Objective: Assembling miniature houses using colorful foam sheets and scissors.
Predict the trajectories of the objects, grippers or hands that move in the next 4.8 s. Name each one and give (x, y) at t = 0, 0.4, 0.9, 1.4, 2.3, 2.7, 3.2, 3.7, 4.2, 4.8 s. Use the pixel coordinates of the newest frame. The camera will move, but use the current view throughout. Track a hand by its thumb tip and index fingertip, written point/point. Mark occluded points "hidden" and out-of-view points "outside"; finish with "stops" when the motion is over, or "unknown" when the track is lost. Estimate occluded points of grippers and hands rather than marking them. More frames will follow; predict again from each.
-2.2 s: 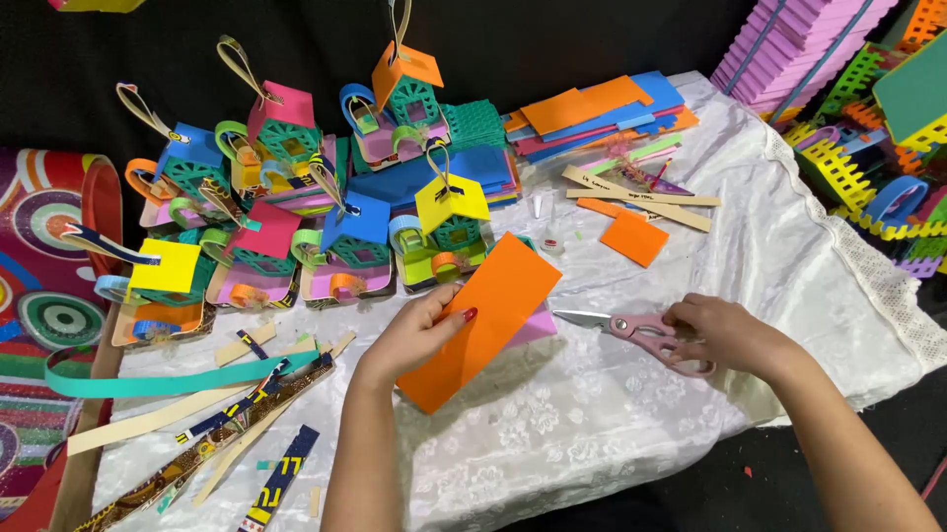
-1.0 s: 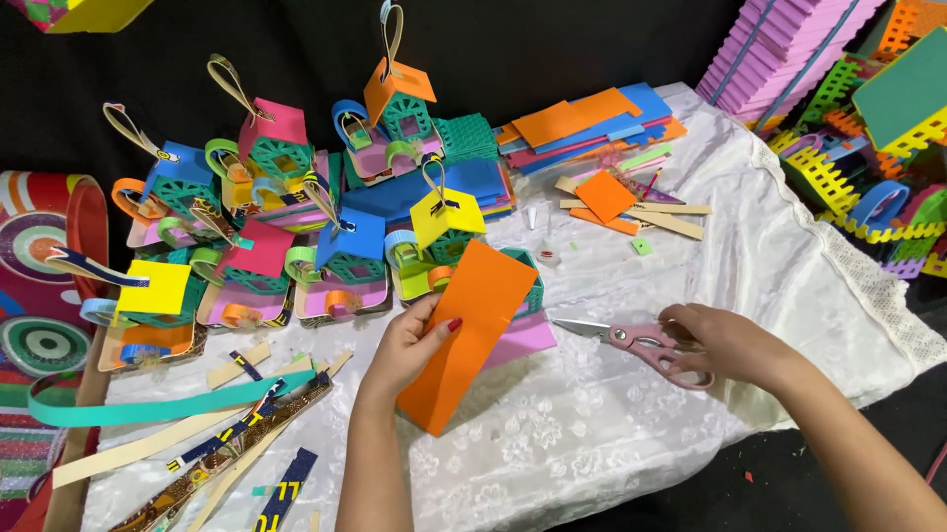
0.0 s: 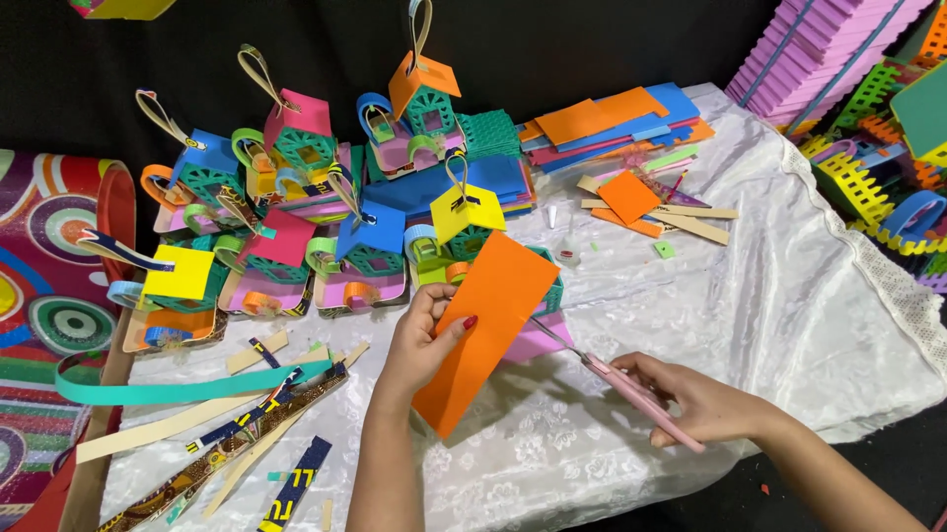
pink-handled scissors: (604, 369) (597, 371) (583, 367) (579, 366) (576, 367) (573, 365) (571, 367) stops
long orange foam strip: (484, 334) (505, 344) (495, 345) (498, 346) (496, 348) (494, 349) (494, 354) (496, 357) (488, 363) (478, 382)
left hand: (468, 317)/(462, 298) (494, 332)/(489, 308) (484, 327)/(480, 305) (483, 334)/(481, 306) (482, 335)/(480, 307) (482, 335)/(480, 306) (483, 337)/(482, 310) (483, 340)/(483, 312) (486, 344)/(485, 317) (497, 342)/(492, 329)
right hand: (644, 446)/(603, 376) (625, 433)/(590, 376) (611, 423)/(575, 365) (608, 426)/(570, 366) (599, 425)/(572, 369) (593, 421)/(572, 374) (590, 421)/(567, 371) (586, 419)/(567, 370) (585, 418)/(570, 376) (581, 421)/(568, 384)

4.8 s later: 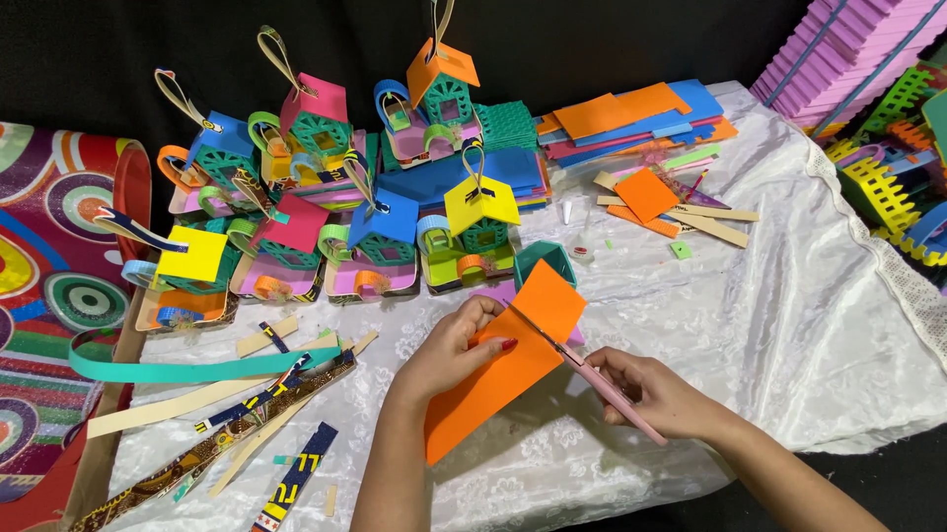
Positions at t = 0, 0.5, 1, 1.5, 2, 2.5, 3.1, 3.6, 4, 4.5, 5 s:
pink-handled scissors: (584, 369) (667, 281) (662, 286) (662, 286) (662, 286) (662, 286) (662, 286) (662, 286) (662, 286) (662, 286) (650, 278)
long orange foam strip: (488, 377) (478, 355) (466, 327) (491, 329) (512, 352) (514, 351) (513, 351) (513, 350) (514, 350) (520, 353) (509, 347)
small orange foam rectangle: (549, 301) (554, 377) (554, 377) (579, 289) (519, 283) (517, 296) (515, 299) (516, 300) (516, 302) (524, 296) (509, 285)
left hand: (509, 338)/(505, 324) (479, 321)/(483, 300) (455, 299)/(454, 265) (475, 301)/(474, 274) (474, 296)/(489, 275) (475, 298)/(492, 280) (476, 298)/(492, 277) (490, 304)/(498, 275) (490, 305)/(496, 271) (503, 323)/(486, 258) (489, 336)/(501, 289)
right hand: (591, 420)/(580, 383) (663, 332)/(677, 291) (627, 336)/(632, 312) (602, 300)/(602, 295) (520, 321)/(514, 325) (520, 326)/(519, 262) (520, 328)/(516, 271) (535, 301)/(518, 274) (536, 288)/(517, 280) (547, 278)/(528, 267) (645, 287)/(650, 261)

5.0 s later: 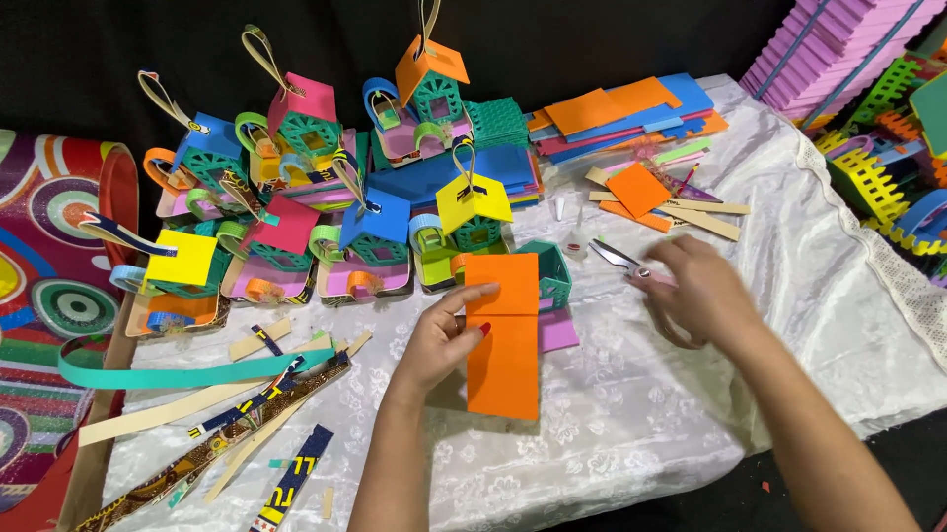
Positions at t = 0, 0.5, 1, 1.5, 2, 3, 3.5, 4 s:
pink-handled scissors: (642, 275) (652, 284) (628, 333) (595, 332) (589, 332) (589, 341) stops
long orange foam strip: (503, 346) (500, 341) (500, 348) (504, 356) (499, 356) (504, 361) (509, 366) (514, 369)
small orange foam rectangle: (502, 284) (494, 277) (502, 284) (510, 290) (507, 290) (514, 294) (521, 298) (527, 300)
left hand: (483, 336)/(494, 289) (487, 333)/(491, 281) (488, 338)/(497, 287) (488, 342)/(506, 295) (483, 343)/(503, 296) (488, 347)/(510, 300) (493, 350)/(516, 302) (499, 353)/(521, 304)
right hand: (637, 283)/(643, 257) (689, 321)/(703, 316) (665, 389)/(661, 346) (635, 382)/(641, 343) (632, 378)/(640, 340) (629, 390)/(644, 351) (623, 393)/(642, 351) (620, 392)/(636, 353)

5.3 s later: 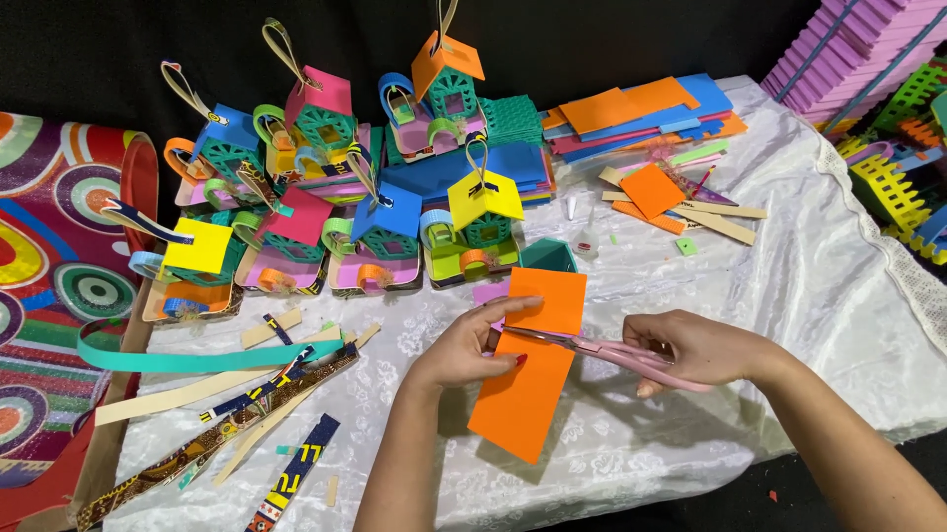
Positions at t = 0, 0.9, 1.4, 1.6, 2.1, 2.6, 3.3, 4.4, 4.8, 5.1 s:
pink-handled scissors: (598, 349) (667, 265) (652, 257) stops
long orange foam strip: (527, 381) (491, 349) (498, 375) (492, 329) (473, 267) (465, 260) (467, 288) (462, 302) (467, 302) (400, 280)
small orange foam rectangle: (546, 301) (486, 271) (518, 296) (565, 207) (583, 241) (519, 277) (527, 264) (518, 272) (521, 272) (438, 242)
small orange foam rectangle: hidden hidden hidden hidden hidden hidden (520, 260) (513, 269) (516, 268) (519, 336)
left hand: (515, 362)/(537, 302) (473, 322)/(472, 273) (511, 322)/(494, 285) (459, 292)/(429, 244) (429, 287)/(424, 267) (477, 301)/(462, 272) (487, 306)/(470, 275) (498, 305)/(491, 284) (500, 308)/(491, 285) (426, 278)/(408, 267)
right hand: (629, 394)/(640, 361) (672, 289)/(696, 277) (544, 302)/(535, 258) (586, 218)/(590, 194) (597, 254)/(640, 216) (536, 279)/(539, 260) (554, 265)/(551, 242) (550, 274)/(553, 248) (553, 271)/(553, 248) (524, 292)/(523, 257)

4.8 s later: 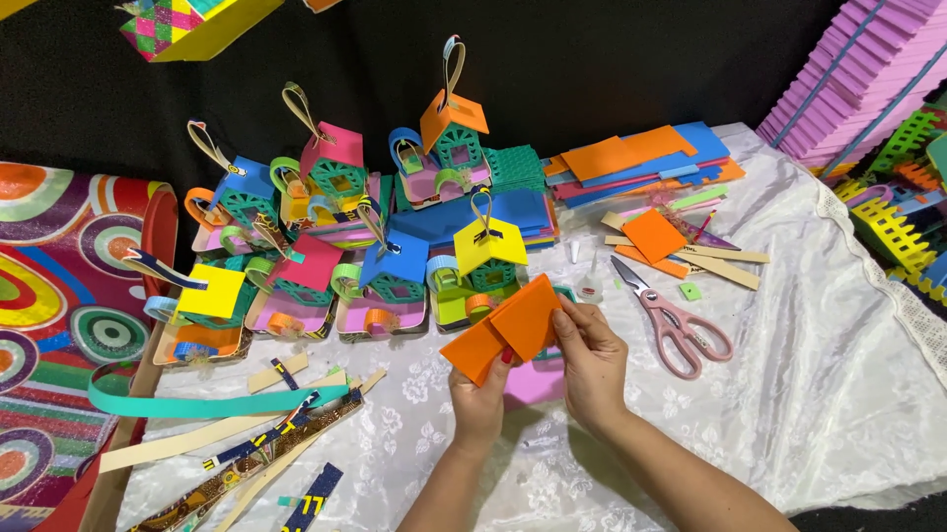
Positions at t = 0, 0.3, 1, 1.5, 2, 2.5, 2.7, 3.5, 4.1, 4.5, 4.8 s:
long orange foam strip: (473, 350) (407, 327) (431, 318) (602, 162) (526, 204) (511, 207) stops
small orange foam rectangle: (527, 318) (445, 287) (512, 391) (513, 395) (517, 392) (517, 393) (510, 387) (475, 336) (468, 352) (485, 365) (474, 356)
small orange foam rectangle: (522, 313) (526, 382) (541, 417) (541, 417) (541, 417) (541, 417) (541, 417) (524, 419) (529, 361) (497, 367) (491, 346)
left hand: (506, 355)/(497, 332) (433, 325)/(415, 314) (436, 336)/(428, 320) (500, 350)/(504, 343) (517, 357)/(524, 348) (520, 361)/(523, 351) (526, 403)/(517, 357) (461, 341)/(455, 306) (423, 329)/(481, 309) (469, 355)/(497, 304) (443, 331)/(476, 310)
right hand: (558, 319)/(558, 296) (530, 340)/(528, 305) (514, 387)/(517, 304) (644, 182)/(652, 177) (558, 201)/(562, 193) (552, 218)/(546, 214) (585, 195)/(577, 187) (522, 441)/(504, 405) (548, 336)/(520, 312) (489, 358)/(496, 326) (480, 392)/(471, 306)

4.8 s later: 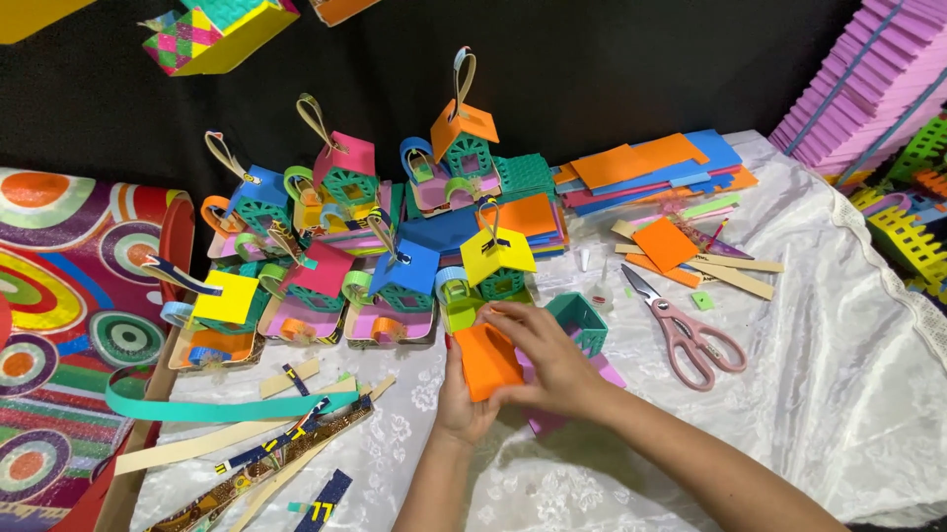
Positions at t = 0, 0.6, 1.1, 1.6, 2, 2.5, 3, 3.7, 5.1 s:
small orange foam rectangle: (482, 365) (479, 375) (493, 359) (493, 358) (516, 416) (515, 388) (518, 378) (481, 325) (482, 323)
small orange foam rectangle: (500, 356) (506, 369) (587, 401) (556, 412) (556, 412) (556, 412) (556, 412) (549, 415) (558, 422)
roofless green house on pink base: (579, 331) (579, 331) (579, 331) (544, 347) (543, 351) (543, 351) (544, 344) (534, 344) (534, 344)
left hand: (452, 340)/(485, 318) (461, 352)/(497, 313) (513, 363)/(500, 325) (511, 366)/(489, 319) (530, 429)/(519, 384) (536, 413)/(539, 348) (535, 400)/(533, 331) (475, 313)/(470, 286) (465, 331)/(451, 302)
right hand: (488, 402)/(480, 315) (500, 412)/(489, 330) (568, 389)/(548, 341) (551, 367)/(545, 351) (593, 316)/(634, 318) (585, 332)/(575, 322) (577, 334)/(555, 314) (549, 431)/(516, 404) (638, 315)/(646, 278)

